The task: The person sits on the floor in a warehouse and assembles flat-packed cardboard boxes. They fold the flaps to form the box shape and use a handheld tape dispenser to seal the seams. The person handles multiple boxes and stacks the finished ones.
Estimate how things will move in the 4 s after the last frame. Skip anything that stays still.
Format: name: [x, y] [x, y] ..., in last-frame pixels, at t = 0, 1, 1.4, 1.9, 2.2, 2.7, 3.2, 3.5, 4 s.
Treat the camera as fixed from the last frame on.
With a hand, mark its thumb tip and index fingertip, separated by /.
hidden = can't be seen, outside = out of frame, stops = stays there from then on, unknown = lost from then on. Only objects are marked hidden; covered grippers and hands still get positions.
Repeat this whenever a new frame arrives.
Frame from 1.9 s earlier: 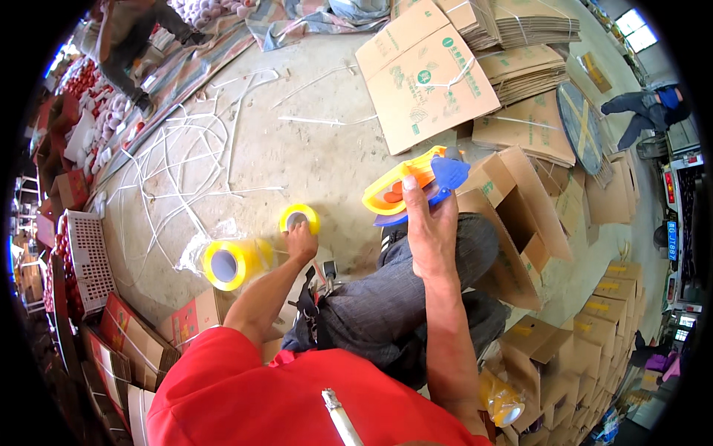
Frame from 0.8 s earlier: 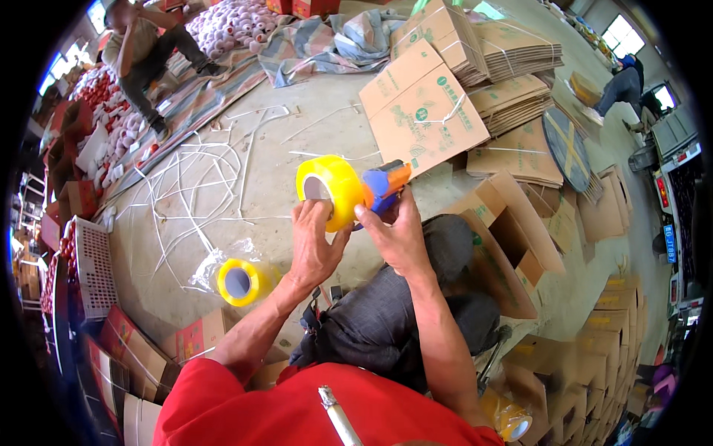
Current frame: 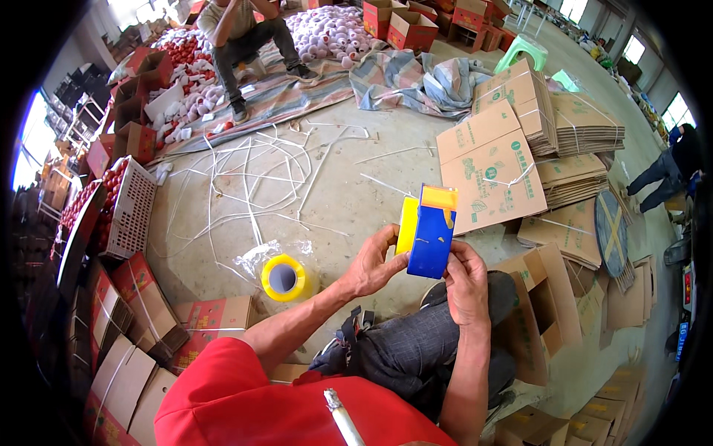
yellow packing tape roll: [409, 226] [426, 240] [434, 246] [436, 244] [431, 248] [433, 252] [427, 257] [445, 260] [430, 241]
orange and blue tape dispenser: [432, 232] [413, 230] [380, 220] [399, 227] [392, 234] [348, 211] [327, 235] [327, 235] [312, 224]
left hand: [413, 255]/[409, 242] [413, 252]/[411, 224] [388, 249]/[413, 222] [413, 251]/[404, 204] [391, 254]/[391, 215] [383, 256]/[396, 224] [403, 266]/[402, 236] [353, 263]/[346, 251] [324, 245]/[325, 233]
right hand: [447, 253]/[441, 244] [473, 245]/[473, 241] [452, 252]/[435, 244] [454, 253]/[452, 240] [449, 255]/[449, 241] [442, 259]/[446, 246] [423, 264]/[444, 244] [439, 263]/[463, 245] [426, 248]/[449, 231]

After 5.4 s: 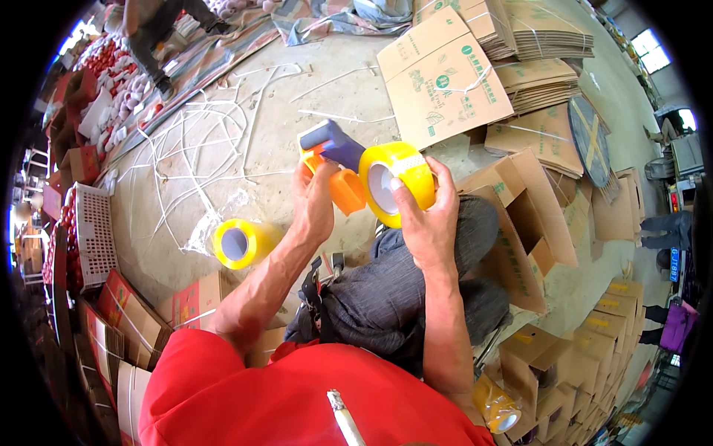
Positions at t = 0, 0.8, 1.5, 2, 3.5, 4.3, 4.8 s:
yellow packing tape roll: [397, 183] [390, 201] [380, 220] [383, 214] [386, 214] stops
orange and blue tape dispenser: [333, 164] [364, 181] [357, 197] [351, 198] [356, 205] [365, 207] [370, 211]
left hand: [334, 162]/[336, 156] [363, 203]/[355, 145] [353, 240]/[358, 177] [355, 236]/[347, 188] [361, 230]/[357, 206] [364, 240]/[364, 196] [359, 239]/[360, 199]
right hand: [396, 181]/[420, 160] [393, 204]/[399, 182] [378, 229]/[383, 200] [375, 233]/[380, 199] [398, 208]/[407, 199] [399, 207]/[413, 182] [394, 210]/[400, 196]

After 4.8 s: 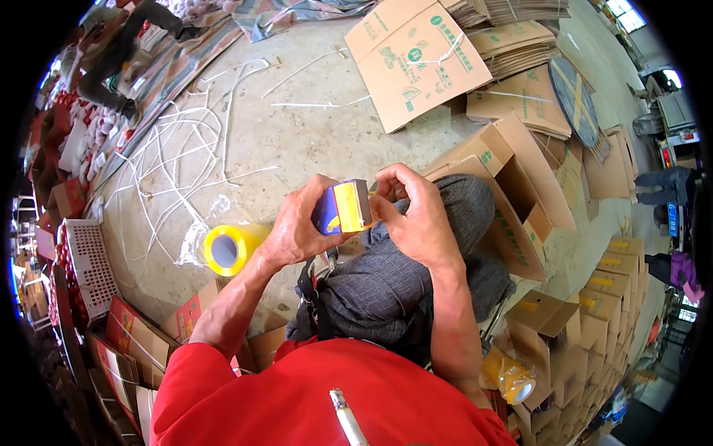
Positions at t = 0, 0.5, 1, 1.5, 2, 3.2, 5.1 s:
yellow packing tape roll: [371, 206] hidden hidden hidden hidden [399, 208] [520, 132]
orange and blue tape dispenser: [342, 207] [346, 207] [342, 204] [346, 206] [347, 215] [373, 215] [511, 101]
left hand: [345, 230]/[339, 189] [350, 230]/[339, 190] [352, 229]/[341, 186] [360, 241]/[347, 190] [355, 247]/[351, 199] [371, 238]/[375, 179] [520, 106]/[511, 52]
right hand: [375, 197]/[379, 181] [374, 198]/[380, 187] [375, 195]/[379, 195] [380, 210]/[380, 204] [376, 218]/[379, 213] [414, 194]/[411, 200] [516, 208]/[522, 202]

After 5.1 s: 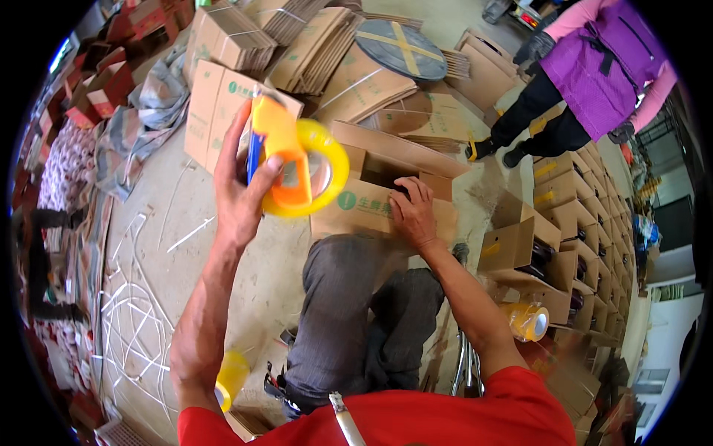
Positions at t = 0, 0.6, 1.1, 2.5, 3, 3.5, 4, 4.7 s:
yellow packing tape roll: [309, 168] [390, 144] [396, 158] [430, 204] [432, 207] [438, 208] [439, 209] hidden
orange and blue tape dispenser: [278, 151] [384, 124] [380, 141] [432, 189] [434, 186] [439, 191] [441, 194] [428, 197]
brown cardboard box with green print: [384, 187] [383, 199] [384, 204] [365, 203] stops
left hand: [283, 153]/[253, 100] [383, 128]/[385, 93] [381, 156]/[379, 112] [420, 204]/[446, 164] [420, 203]/[451, 167] [423, 206]/[456, 172] [425, 207]/[459, 176] [409, 203]/[442, 185]
right hand: [396, 200]/[396, 192] [390, 210]/[396, 199] [432, 203]/[465, 192] [434, 205]/[434, 201] [418, 271]/[415, 282] [466, 194]/[440, 208] [458, 196]/[445, 199] [491, 225]/[483, 230]

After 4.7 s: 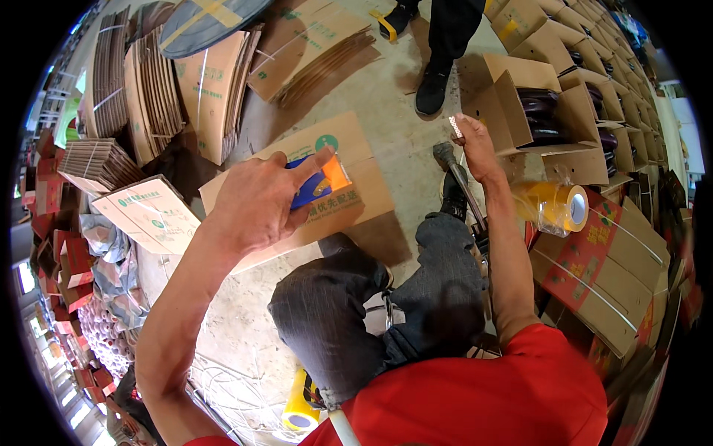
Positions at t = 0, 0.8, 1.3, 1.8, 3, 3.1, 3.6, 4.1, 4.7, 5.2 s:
yellow packing tape roll: hidden hidden hidden hidden [260, 192] [264, 188] [273, 168] [230, 212] [195, 254] hidden
orange and blue tape dispenser: [319, 178] [337, 173] [341, 173] [343, 171] [354, 176] [355, 176] [358, 173] [323, 184] [199, 240] [253, 239]
brown cardboard box with green print: [303, 187] [303, 187] [303, 187] [303, 187] [299, 188] [299, 190] [296, 193] [297, 194] [288, 185] [336, 178]
left hand: [302, 204]/[326, 148] [325, 190]/[335, 155] [331, 178]/[343, 152] [323, 188]/[345, 149] [336, 186]/[338, 170] [337, 185]/[338, 173] [339, 177]/[336, 166] [302, 181]/[309, 171] [200, 243]/[207, 217] [259, 252]/[247, 226]
right hand: [455, 115]/[449, 127] [440, 130]/[434, 140] [371, 164]/[371, 176] [376, 161]/[376, 168] [362, 104]/[349, 101] [367, 111]/[368, 107] [367, 149]/[367, 159] [365, 147]/[365, 152] [368, 138]/[367, 144] [422, 115]/[416, 125]

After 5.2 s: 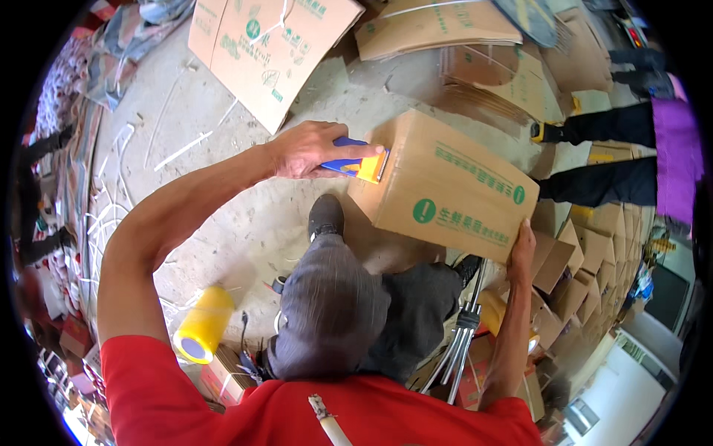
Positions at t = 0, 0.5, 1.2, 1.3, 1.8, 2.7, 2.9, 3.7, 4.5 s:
yellow packing tape roll: hidden hidden [323, 137] [325, 135] [330, 157] [337, 170] [297, 188] [225, 204] [226, 205]
orange and blue tape dispenser: [359, 161] [351, 156] [351, 140] [352, 138] [329, 130] [321, 155] [281, 178] [241, 206] [242, 207]
left hand: [337, 172]/[382, 151] [335, 165]/[370, 152] [347, 179]/[360, 163] [344, 178]/[355, 162] [335, 152]/[323, 112] [322, 156]/[306, 133] [271, 174]/[284, 156] [247, 222]/[236, 192] [254, 233]/[228, 210]
right hand: [526, 219]/[511, 215] [536, 221]/[522, 214] [533, 214]/[518, 208] [533, 214]/[517, 208] [537, 223]/[522, 214] [546, 227]/[533, 220] [552, 240]/[542, 233] [443, 201]/[444, 197] [327, 49]/[329, 52]

